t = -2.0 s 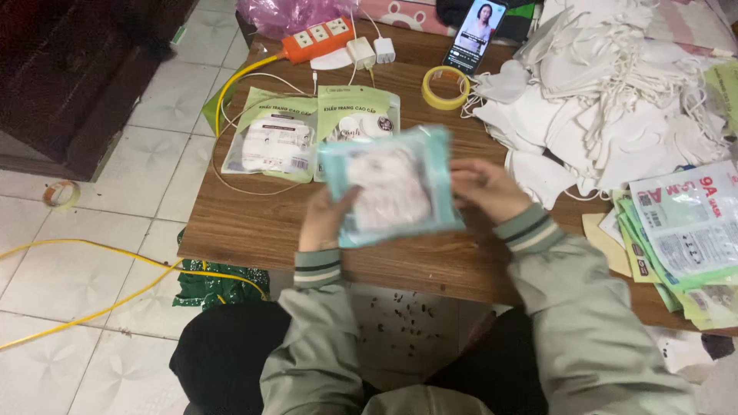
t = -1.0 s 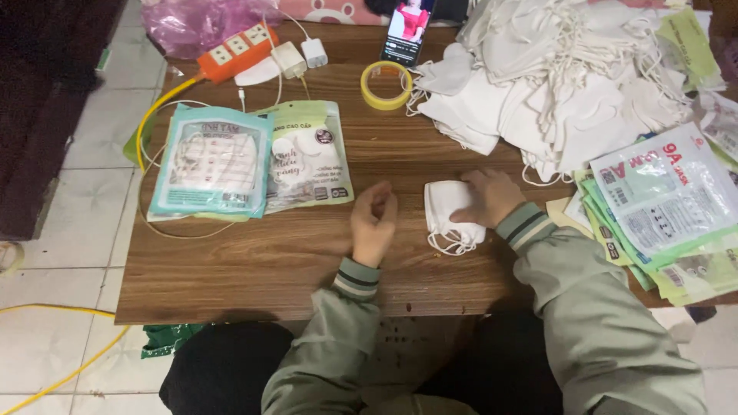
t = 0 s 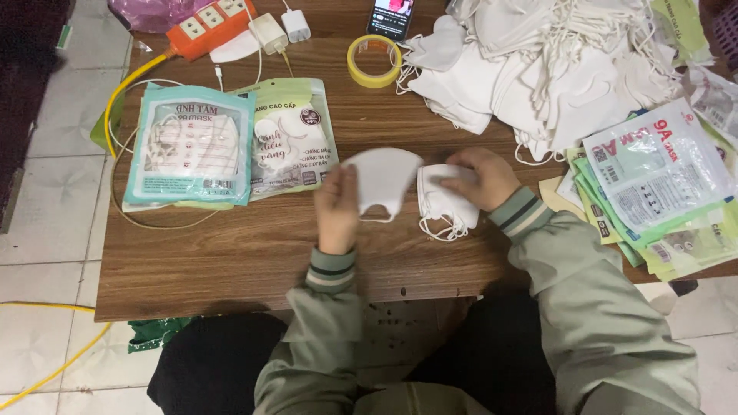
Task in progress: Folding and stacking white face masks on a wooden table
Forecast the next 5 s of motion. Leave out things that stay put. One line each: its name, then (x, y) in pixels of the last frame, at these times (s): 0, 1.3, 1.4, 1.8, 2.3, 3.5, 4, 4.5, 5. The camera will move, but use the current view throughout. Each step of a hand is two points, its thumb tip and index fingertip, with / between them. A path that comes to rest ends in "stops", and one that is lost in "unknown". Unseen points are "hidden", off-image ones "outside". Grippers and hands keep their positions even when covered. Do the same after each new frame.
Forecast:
small stack of white masks: (446, 198) (479, 221) (448, 256) (471, 183) (465, 191) stops
neat stack of white masks: (382, 179) (361, 177) (360, 177) (398, 197) (410, 207) (415, 206) (411, 205) (405, 205) (414, 206)
white face mask: hidden hidden hidden hidden hidden hidden (477, 176) (455, 176) (420, 203)
left hand: (350, 170)/(359, 170) (319, 165)/(333, 159) (321, 163)/(333, 156) (363, 175)/(374, 172) (386, 184)/(392, 180) (387, 183)/(392, 180) (382, 182)/(385, 179) (380, 178)/(386, 176) (385, 178)/(393, 176)
right hand: (442, 185)/(450, 161) (477, 219)/(491, 200) (447, 256)/(447, 234) (481, 173)/(473, 143) (489, 149)/(479, 136) (466, 163)/(464, 155) (476, 182)/(497, 131) (471, 161)/(474, 156) (431, 190)/(433, 185)

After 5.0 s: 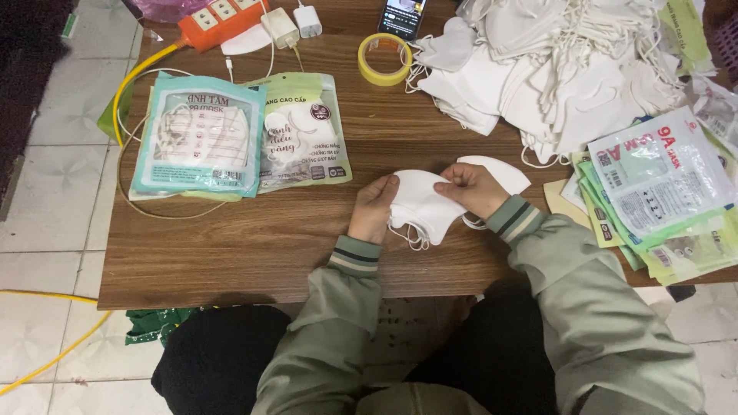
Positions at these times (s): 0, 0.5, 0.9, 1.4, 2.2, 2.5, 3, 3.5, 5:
small stack of white masks: (498, 176) (498, 176) (498, 176) (498, 176) (488, 188) (488, 187) (453, 201) hidden hidden
white face mask: hidden (480, 183) (483, 180) (445, 206) hidden hidden hidden hidden hidden
right hand: (438, 189)/(440, 185) (474, 183)/(489, 151) (496, 157)/(500, 147) (446, 183)/(449, 175) (481, 173)/(494, 154) (491, 177)/(499, 166) (442, 188)/(446, 180) (511, 124)/(543, 95) (559, 176)/(556, 184)

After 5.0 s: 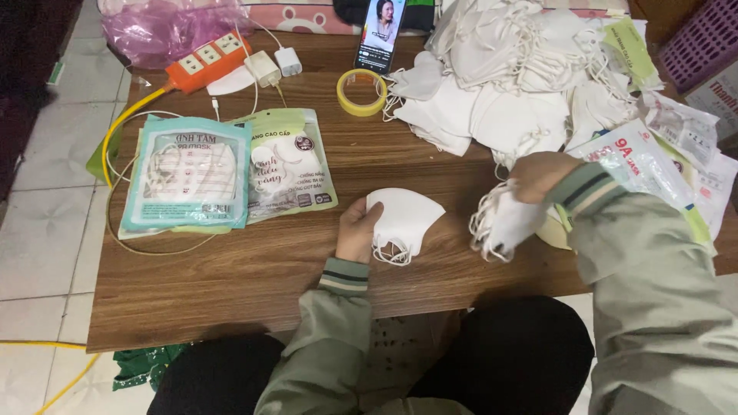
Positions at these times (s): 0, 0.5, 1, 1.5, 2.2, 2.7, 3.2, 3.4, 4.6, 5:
neat stack of white masks: (404, 219) (403, 219) (393, 211) (400, 215) (405, 227) (411, 224) stops
thick bunch of white masks: (507, 219) (456, 166) (466, 183) stops
white face mask: hidden hidden hidden (480, 127) (412, 219) hidden hidden hidden hidden hidden
left hand: (380, 203)/(379, 198) (379, 204)/(377, 198) (366, 199)/(364, 194) (377, 199)/(372, 188) (382, 202)/(386, 202) (386, 202)/(390, 205) (386, 203)/(388, 205) (386, 203)/(388, 205) (396, 211)/(396, 208) (391, 206)/(395, 197)
right hand: (531, 190)/(529, 197) (508, 156)/(478, 136) (486, 158)/(479, 146) (496, 130)/(504, 119) (425, 199)/(422, 192) (455, 184)/(468, 149) (481, 165)/(480, 156) (493, 149)/(491, 144) (460, 182)/(475, 151) (468, 184)/(480, 161)

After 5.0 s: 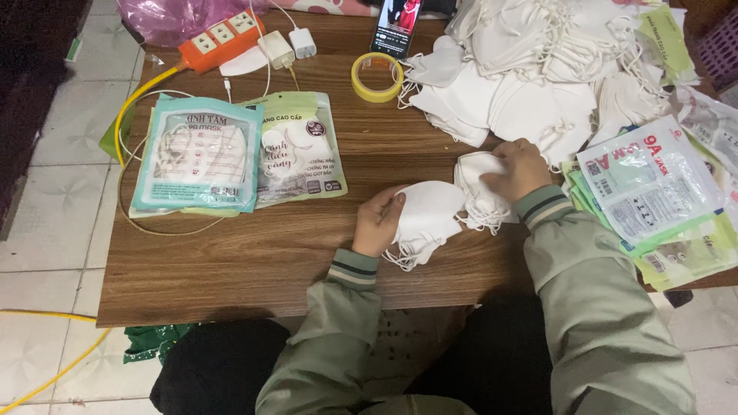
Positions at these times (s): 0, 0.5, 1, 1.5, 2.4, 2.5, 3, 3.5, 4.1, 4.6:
neat stack of white masks: (424, 218) (409, 224) (425, 228) (424, 224) (422, 222) (417, 223) (426, 226) stops
white face mask: (483, 179) (453, 210) (436, 223) hidden hidden hidden hidden hidden hidden hidden
white face mask: hidden hidden hidden (483, 182) (481, 181) (467, 199) (434, 220) hidden hidden hidden
white face mask: hidden hidden hidden hidden hidden hidden hidden (482, 182) (485, 168) (442, 217)
right hand: (483, 179)/(497, 155) (452, 200)/(453, 190) (429, 212)/(435, 204) (477, 183)/(500, 143) (489, 163)/(500, 151) (472, 182)/(477, 172) (434, 205)/(437, 197) (475, 182)/(497, 144) (514, 145)/(515, 138) (446, 198)/(445, 193)

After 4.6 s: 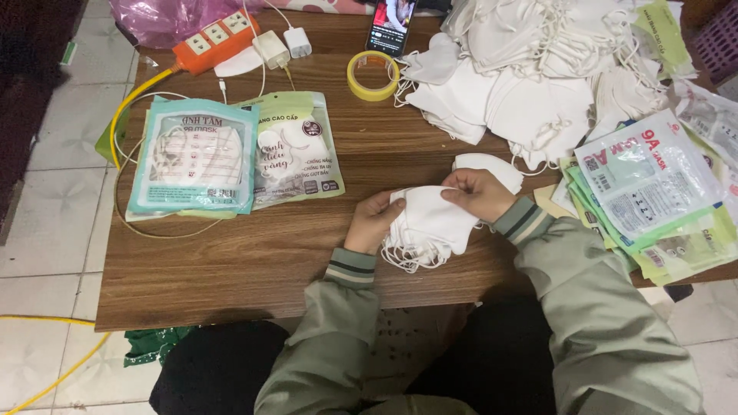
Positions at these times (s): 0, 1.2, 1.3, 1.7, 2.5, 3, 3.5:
white face mask: hidden (477, 181) (480, 179) (454, 215) hidden hidden hidden
left hand: (403, 202)/(404, 194) (406, 215)/(414, 202) (408, 216)/(415, 203) (412, 201)/(414, 200) stops
right hand: (445, 197)/(444, 191) (479, 182)/(493, 153) (491, 164)/(495, 153) (457, 196)/(458, 190) (497, 176)/(501, 169) (487, 178)/(506, 147) (511, 149)/(520, 142)

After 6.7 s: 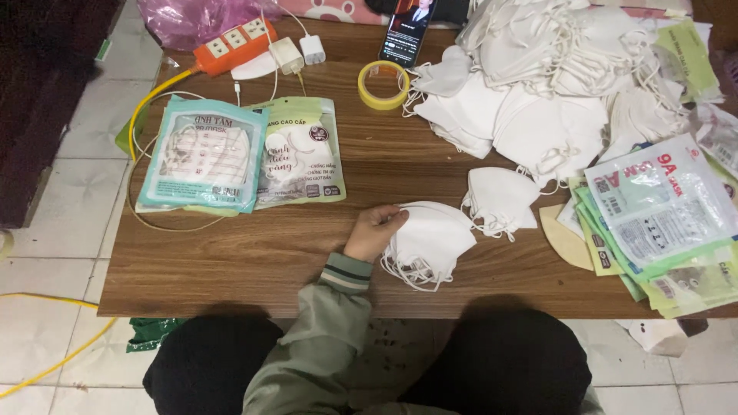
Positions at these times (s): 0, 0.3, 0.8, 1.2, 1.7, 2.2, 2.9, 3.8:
white face mask: hidden hidden hidden hidden hidden (488, 201) (490, 201) (432, 241)
left hand: (408, 214)/(405, 214) (406, 215)/(403, 215) (405, 218)/(403, 214) (408, 217)/(401, 215) (408, 224)/(406, 214) (407, 229)/(415, 221) (407, 229)/(414, 219) (406, 217)/(409, 213)
right hand: (585, 395)/(582, 389) (603, 372)/(599, 367) (600, 389)/(596, 374) unknown

